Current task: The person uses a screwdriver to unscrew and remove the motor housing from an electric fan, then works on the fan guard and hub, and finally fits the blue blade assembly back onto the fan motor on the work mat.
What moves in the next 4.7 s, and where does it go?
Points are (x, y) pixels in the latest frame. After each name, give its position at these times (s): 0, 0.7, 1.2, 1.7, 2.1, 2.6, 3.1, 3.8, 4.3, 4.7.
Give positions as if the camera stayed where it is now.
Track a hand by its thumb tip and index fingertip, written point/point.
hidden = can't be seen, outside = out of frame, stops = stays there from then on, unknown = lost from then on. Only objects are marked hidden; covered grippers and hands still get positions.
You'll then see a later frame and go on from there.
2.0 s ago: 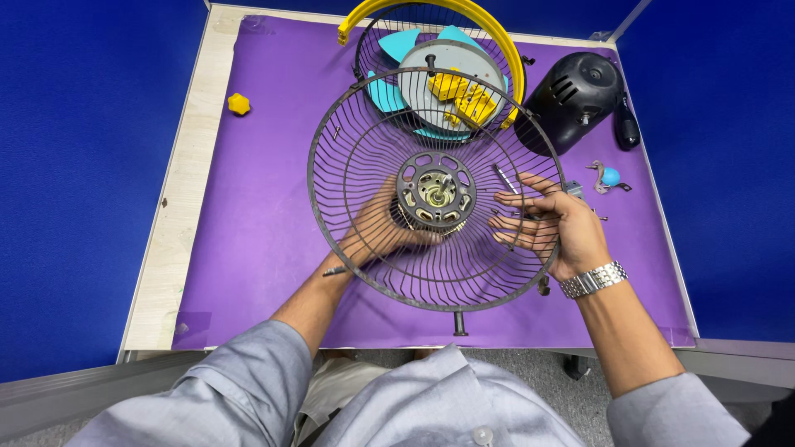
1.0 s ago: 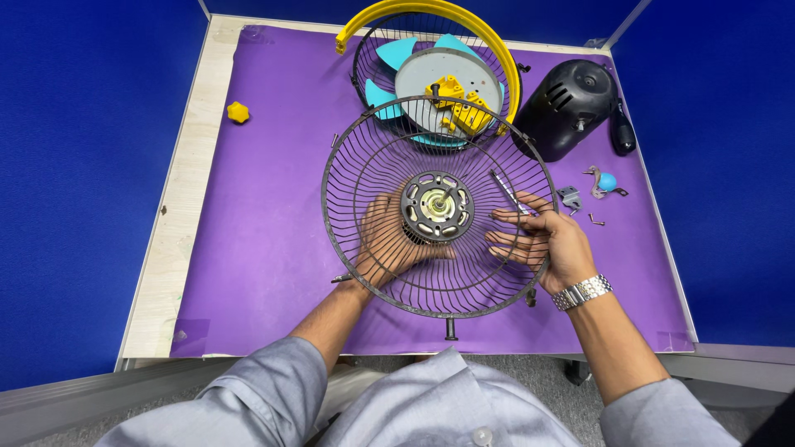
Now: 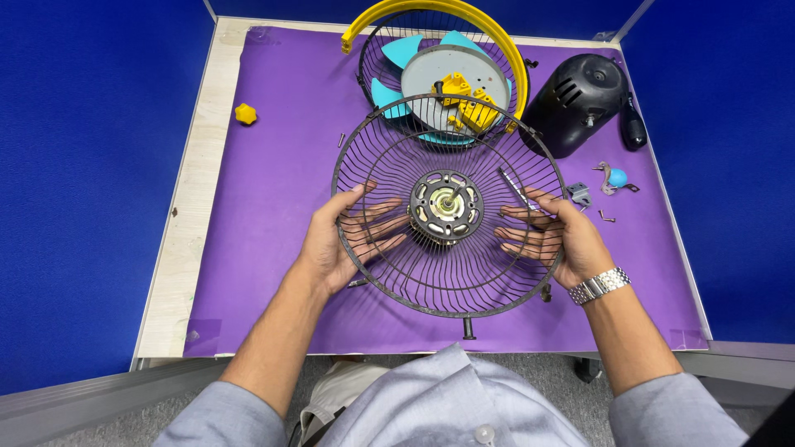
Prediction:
small metal screw: (609, 220) (609, 219) (591, 209) (612, 212) (525, 170) (425, 198) stops
left hand: (356, 185)/(379, 188) (315, 176)/(348, 185) (286, 189)/(336, 196) (323, 186)/(344, 191) (364, 201)/(373, 200) (366, 194)/(393, 201) (367, 200)/(391, 201) (361, 205)/(380, 197) stops
right hand: (546, 199)/(523, 194) (613, 225)/(614, 220) (591, 207)/(596, 207) (625, 197)/(625, 200) (544, 173)/(538, 165) (433, 199)/(435, 189) (434, 198)/(438, 189) (425, 204)/(436, 194) (429, 210)/(433, 192) (432, 203)/(438, 196)

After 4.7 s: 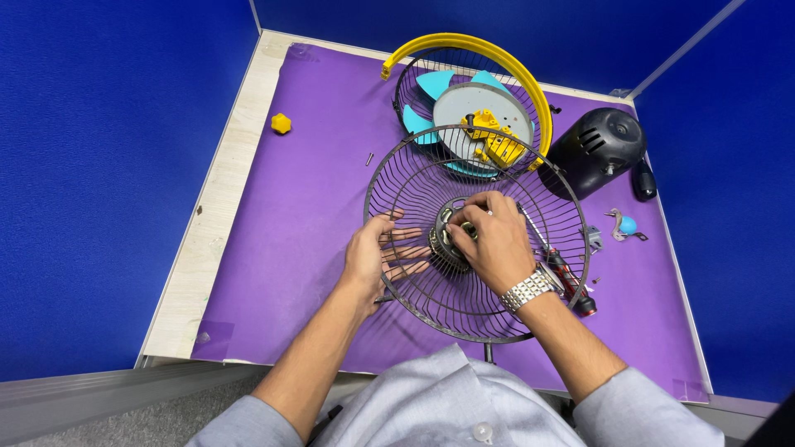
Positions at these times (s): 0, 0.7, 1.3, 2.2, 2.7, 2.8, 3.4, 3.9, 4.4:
red and black screwdriver: (556, 263) (556, 263) (712, 191) (517, 176) (492, 163) (488, 161) (489, 164) (485, 163) (480, 164)
right hand: (451, 229)/(457, 223) (577, 281)/(592, 266) (711, 201)/(729, 193) (516, 171)/(525, 164) (484, 153)/(503, 102) (490, 145)/(494, 87) (484, 140)/(490, 100) (481, 149)/(479, 102) (468, 158)/(488, 119)

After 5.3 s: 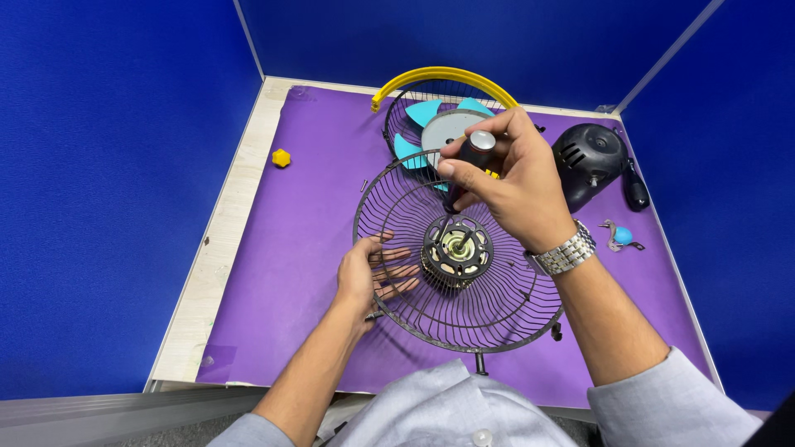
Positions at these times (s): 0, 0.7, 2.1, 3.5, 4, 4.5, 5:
red and black screwdriver: (463, 181) (466, 184) (476, 177) (565, 278) stops
small metal screw: hidden hidden hidden hidden hidden (427, 237) (454, 224)
left hand: (373, 242)/(395, 239) (373, 241)/(394, 236) (373, 238)/(394, 229) (370, 244)/(388, 232) (373, 245)/(391, 231) (364, 243)/(389, 222) (366, 247)/(387, 224)
right hand: (450, 162)/(471, 132) (453, 153)/(474, 135) (477, 153)/(498, 120) (564, 288)/(590, 289) (434, 247)/(436, 230) (430, 242)/(432, 231) (462, 228)/(469, 225)

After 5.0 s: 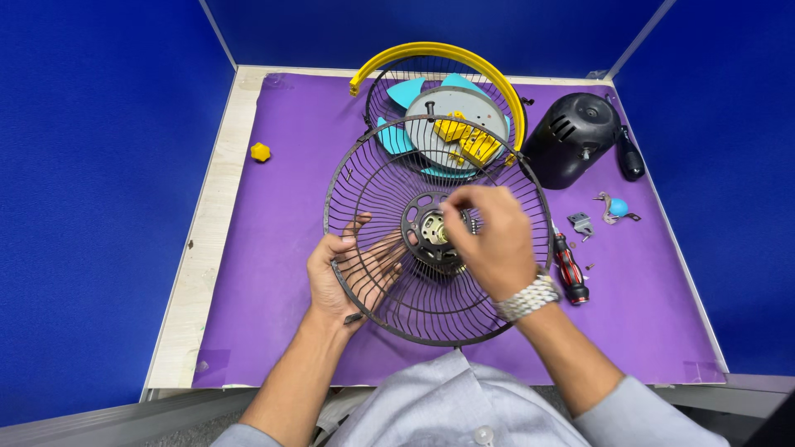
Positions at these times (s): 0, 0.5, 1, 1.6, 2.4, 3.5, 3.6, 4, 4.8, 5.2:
small metal screw: (441, 206) (521, 226) hidden hidden hidden hidden hidden hidden hidden hidden
small metal screw: hidden hidden (500, 243) (567, 212) (435, 202) (422, 231) stops
left hand: (349, 238)/(370, 212) (345, 227)/(373, 214) (345, 226)/(370, 215) (353, 228)/(374, 221) (361, 238)/(379, 224) (366, 238)/(379, 224) stops
right hand: (449, 211)/(455, 207) (525, 226)/(523, 223) (502, 244)/(508, 238) (574, 209)/(572, 210) (440, 210)/(436, 196) (428, 234)/(432, 227) (429, 237)/(433, 230) (435, 231)/(439, 226) (436, 236)/(430, 225) (428, 239)/(434, 224)

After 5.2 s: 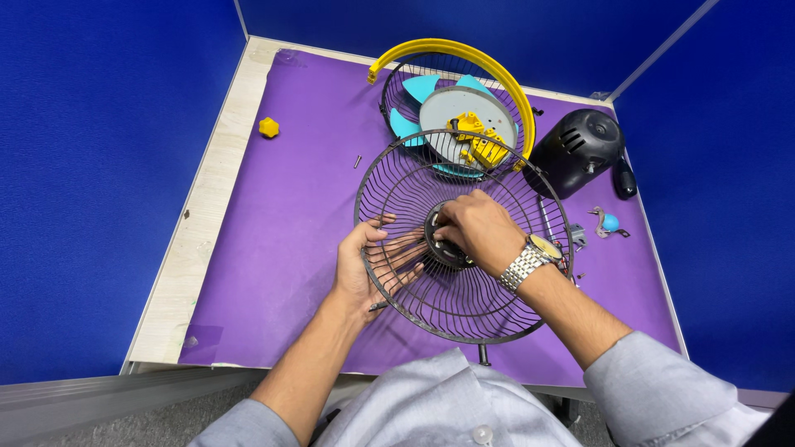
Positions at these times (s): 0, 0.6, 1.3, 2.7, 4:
red and black screwdriver: (553, 242) (553, 242) (582, 247) (531, 187) (490, 167)
right hand: (437, 238)/(444, 223) (447, 220)/(457, 201) (574, 256)/(593, 254) (531, 184)/(546, 167) (473, 153)/(490, 106)

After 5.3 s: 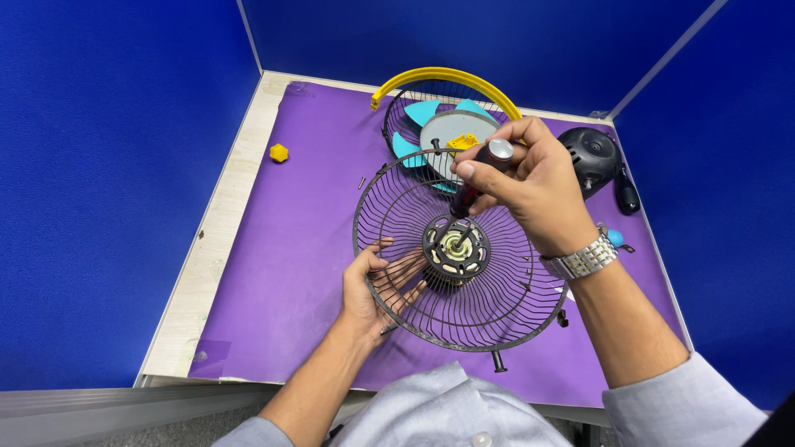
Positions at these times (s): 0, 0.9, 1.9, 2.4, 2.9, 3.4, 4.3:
right hand: (473, 163)/(487, 138) (498, 161)/(489, 133) (475, 168)/(492, 139) (472, 187)/(471, 159) (469, 177)/(478, 149) (479, 174)/(484, 139) (445, 183)/(462, 152)

